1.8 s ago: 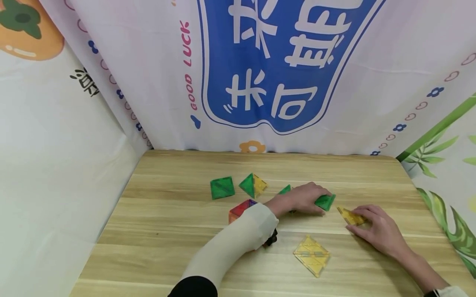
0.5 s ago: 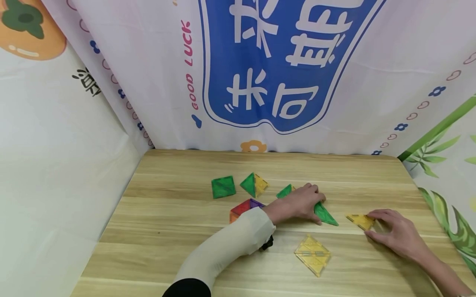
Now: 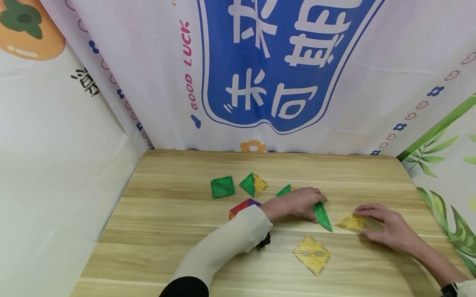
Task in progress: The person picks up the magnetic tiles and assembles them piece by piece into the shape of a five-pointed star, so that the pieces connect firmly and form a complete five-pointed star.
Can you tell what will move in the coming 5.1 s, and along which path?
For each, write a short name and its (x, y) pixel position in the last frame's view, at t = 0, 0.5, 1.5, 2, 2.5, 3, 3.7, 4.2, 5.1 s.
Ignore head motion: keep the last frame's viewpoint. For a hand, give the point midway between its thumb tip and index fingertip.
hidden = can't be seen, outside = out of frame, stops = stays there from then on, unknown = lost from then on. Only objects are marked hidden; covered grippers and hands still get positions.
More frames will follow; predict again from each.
yellow triangular magnetic tile: (353, 223) (338, 227) (331, 223) stops
multicolored five-triangle tile base: (242, 208) (242, 208) (242, 208) (242, 208) (242, 208) (242, 223) (245, 225) (251, 224) (258, 224)
left hand: (316, 211) (314, 214) (312, 211) (287, 201) (250, 208) (239, 215) (230, 224) (230, 231) (238, 218)
right hand: (350, 224) (334, 226) (325, 226) (318, 224) (282, 227) (254, 247) (257, 241) (260, 228) (260, 222)

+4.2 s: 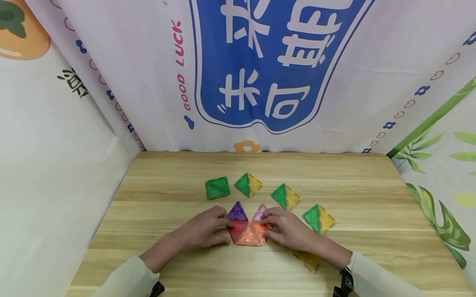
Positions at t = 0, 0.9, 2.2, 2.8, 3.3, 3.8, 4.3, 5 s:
left hand: (226, 232) (233, 219) (234, 221) (234, 223) (234, 220) (234, 220) (233, 218) (234, 216)

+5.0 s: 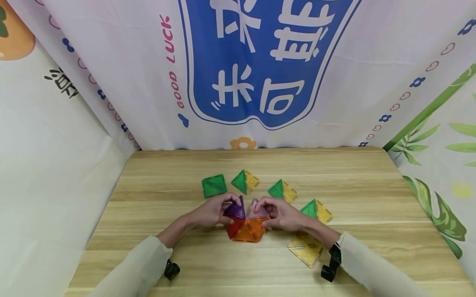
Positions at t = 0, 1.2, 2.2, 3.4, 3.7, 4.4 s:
left hand: (231, 214) (234, 217) (213, 192) (202, 187) (202, 189) (208, 191)
right hand: (253, 219) (249, 215) (235, 192) (214, 183) (214, 183) (222, 185)

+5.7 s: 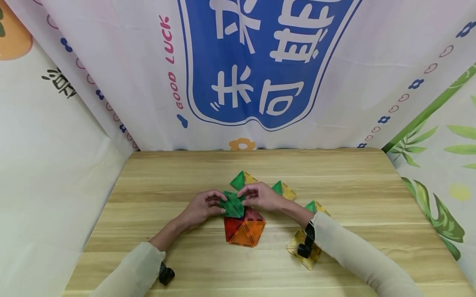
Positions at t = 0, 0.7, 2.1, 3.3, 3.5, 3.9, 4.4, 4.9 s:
green two-triangle tile square: (232, 205) (233, 207) (225, 221) stops
green and yellow tile pair: (242, 180) (242, 180) (242, 180) (244, 184) (244, 184) (242, 186) (241, 188) (241, 193)
left hand: (220, 205) (218, 201) (214, 208) (231, 182) (231, 183) (231, 186) (230, 188) (227, 193)
right hand: (233, 201) (238, 213) (242, 210) (240, 183) (239, 184) (239, 187) (241, 186) (240, 190)

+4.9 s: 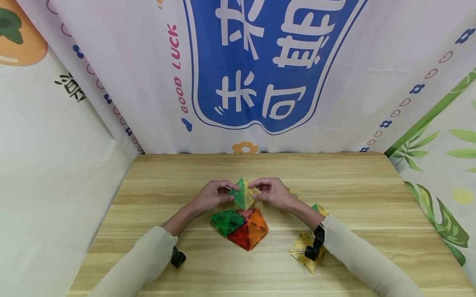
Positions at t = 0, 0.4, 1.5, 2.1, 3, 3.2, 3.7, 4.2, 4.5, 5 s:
multicolored five-triangle tile base: (248, 230) (248, 230) (248, 230) (248, 234) (258, 226) stops
green two-triangle tile square: (227, 223) (227, 223) (227, 223) (226, 226) (240, 236) (243, 237) stops
green and yellow tile pair: (244, 195) (245, 200) (244, 207) (244, 211) (234, 216) stops
green and yellow tile pair: (288, 193) (288, 193) (288, 193) (288, 193) (288, 193) (288, 193) (286, 197) (283, 194) (281, 194) (277, 193)
left hand: (230, 195) (230, 200) (231, 201) (238, 207) (225, 213) (228, 212) (248, 189) (261, 192) (263, 193) (262, 189)
right hand: (244, 192) (244, 198) (245, 209) (244, 231) (252, 219) (255, 217) (280, 199) (277, 198) (274, 197) (271, 196)

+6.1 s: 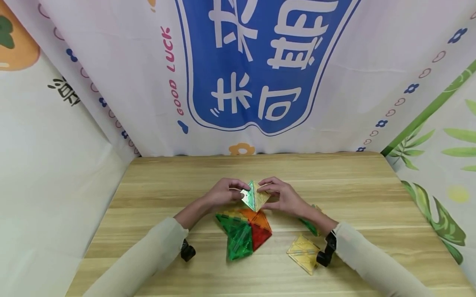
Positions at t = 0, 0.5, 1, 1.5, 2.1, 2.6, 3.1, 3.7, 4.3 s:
multicolored five-triangle tile base: (258, 229) (258, 229) (258, 229) (258, 233) (256, 220) (247, 206) (244, 201) (240, 198) (240, 198)
green two-triangle tile square: (239, 243) (239, 243) (239, 243) (239, 243) (245, 243) (251, 228) (253, 219) stops
green and yellow tile pair: (254, 197) (250, 202) (250, 206) (250, 206) (241, 204) (225, 202) (223, 201) (220, 204) (220, 204)
left hand: (240, 194) (236, 198) (236, 203) (244, 200) (237, 203) (219, 201) (221, 196) (269, 201) (296, 209)
right hand: (253, 200) (249, 204) (248, 207) (250, 218) (240, 222) (238, 211) (248, 204) (294, 203) (316, 213)

